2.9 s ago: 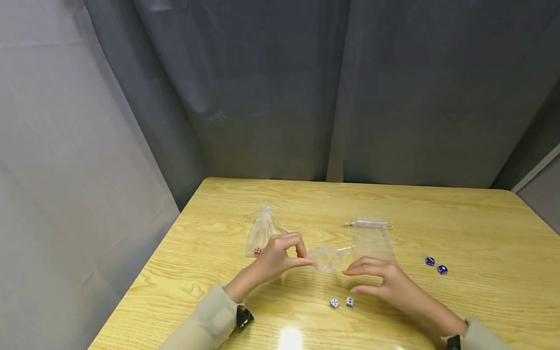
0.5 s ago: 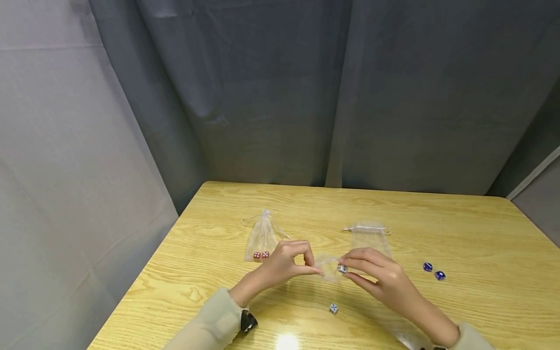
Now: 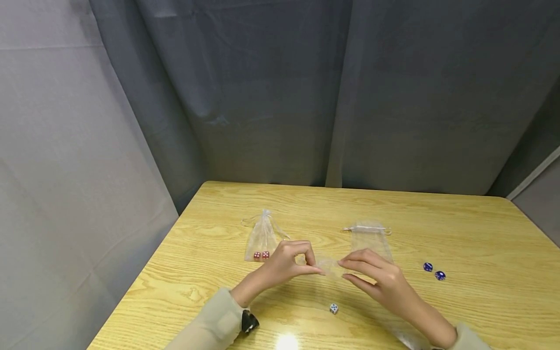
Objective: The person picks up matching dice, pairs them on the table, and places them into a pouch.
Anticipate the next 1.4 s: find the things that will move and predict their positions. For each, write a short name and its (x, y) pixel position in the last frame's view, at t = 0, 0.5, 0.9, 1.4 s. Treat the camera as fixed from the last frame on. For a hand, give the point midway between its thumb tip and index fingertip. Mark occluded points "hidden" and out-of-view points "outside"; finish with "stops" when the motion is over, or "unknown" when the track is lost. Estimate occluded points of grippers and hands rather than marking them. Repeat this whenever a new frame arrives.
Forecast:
left hand: (324, 268) (316, 264) stops
right hand: (349, 268) (358, 271) (346, 288) (338, 310)

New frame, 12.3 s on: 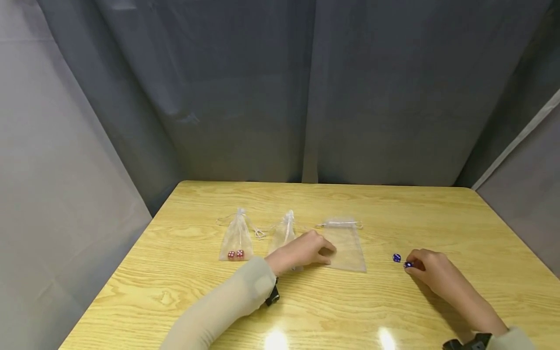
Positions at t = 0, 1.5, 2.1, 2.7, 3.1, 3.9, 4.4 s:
blue die: (409, 264) (403, 264) (367, 272) (350, 279) (339, 296) (336, 308) (335, 310)
right hand: (409, 266) (409, 264) (372, 270) (354, 280) (341, 297) (338, 307) (342, 301)

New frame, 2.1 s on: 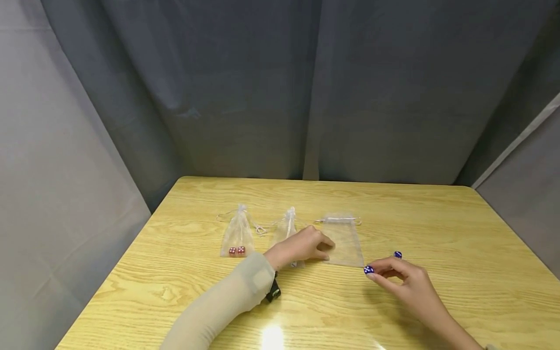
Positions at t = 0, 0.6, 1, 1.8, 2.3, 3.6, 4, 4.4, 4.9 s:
blue die: (368, 269) (352, 277) (340, 293) (338, 305) stops
right hand: (374, 267) (356, 277) (343, 294) (340, 304) (344, 298) (403, 251) (399, 254) (399, 257) (404, 254)

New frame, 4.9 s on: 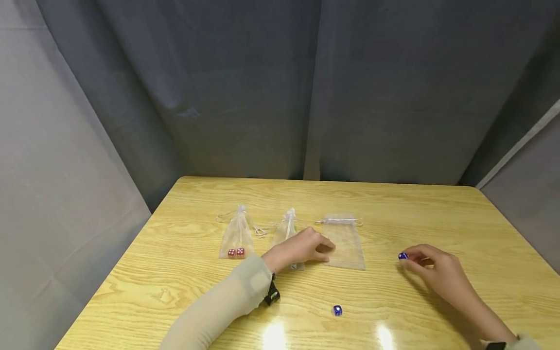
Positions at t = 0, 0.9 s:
blue die: (403, 256) (393, 270)
right hand: (406, 256) (396, 269)

